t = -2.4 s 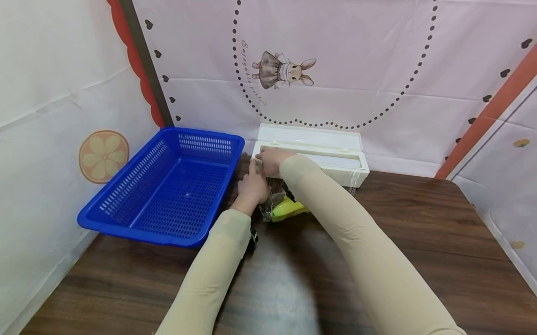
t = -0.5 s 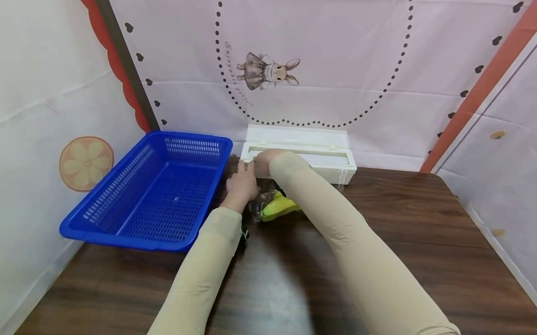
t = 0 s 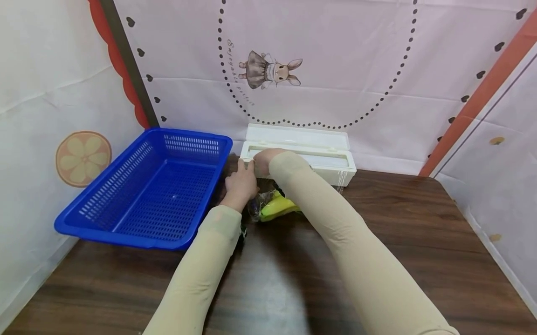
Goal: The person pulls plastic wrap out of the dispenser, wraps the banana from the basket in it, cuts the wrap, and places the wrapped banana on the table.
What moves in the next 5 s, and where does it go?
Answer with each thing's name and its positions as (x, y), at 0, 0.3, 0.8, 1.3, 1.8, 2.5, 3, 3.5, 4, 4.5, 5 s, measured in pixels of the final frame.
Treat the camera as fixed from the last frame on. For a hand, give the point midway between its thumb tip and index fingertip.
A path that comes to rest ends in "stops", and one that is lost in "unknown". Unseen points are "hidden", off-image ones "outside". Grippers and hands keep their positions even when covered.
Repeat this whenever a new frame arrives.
right hand: (251, 164) (252, 164) (259, 164) (262, 168) (264, 169) (267, 169) (270, 167) (274, 167) (275, 165) (277, 164) (280, 165)

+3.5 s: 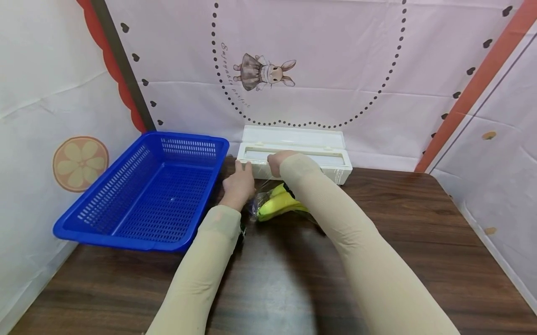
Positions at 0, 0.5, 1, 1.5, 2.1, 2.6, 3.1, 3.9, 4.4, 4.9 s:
right hand: (270, 167) (271, 165) (273, 164) (277, 165) (281, 166) (283, 166) (287, 167) (288, 168) stops

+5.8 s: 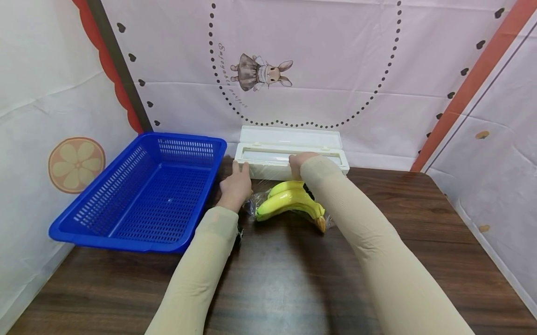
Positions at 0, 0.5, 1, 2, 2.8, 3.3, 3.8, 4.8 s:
right hand: (293, 169) (295, 169) (297, 168) (305, 171) (306, 169) (306, 167) (307, 169) (312, 171)

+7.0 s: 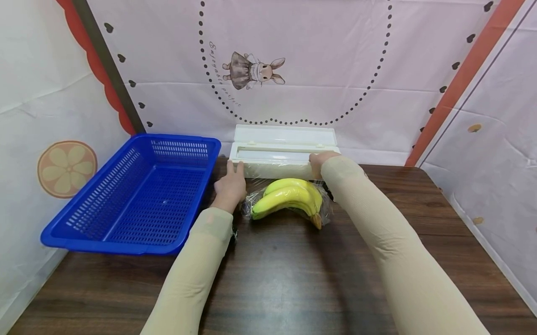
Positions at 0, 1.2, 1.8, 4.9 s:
right hand: (312, 165) (315, 165) (319, 164) (337, 166)

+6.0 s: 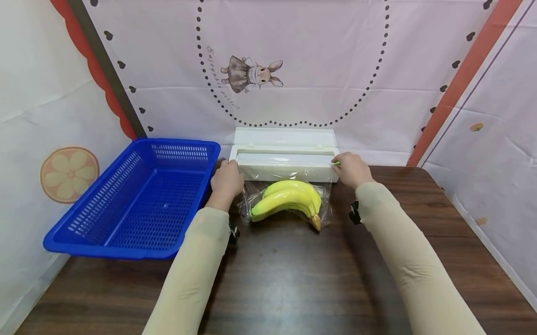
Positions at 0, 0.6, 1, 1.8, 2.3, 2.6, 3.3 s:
clear plastic wrap sheet: (287, 193) (287, 193) (287, 194) (288, 200) stops
left hand: (236, 170) (236, 163) (235, 164) (234, 178) (235, 191) (239, 194) (248, 181)
right hand: (330, 165) (330, 166) (333, 167) (339, 186) (339, 195) (337, 196) (333, 190)

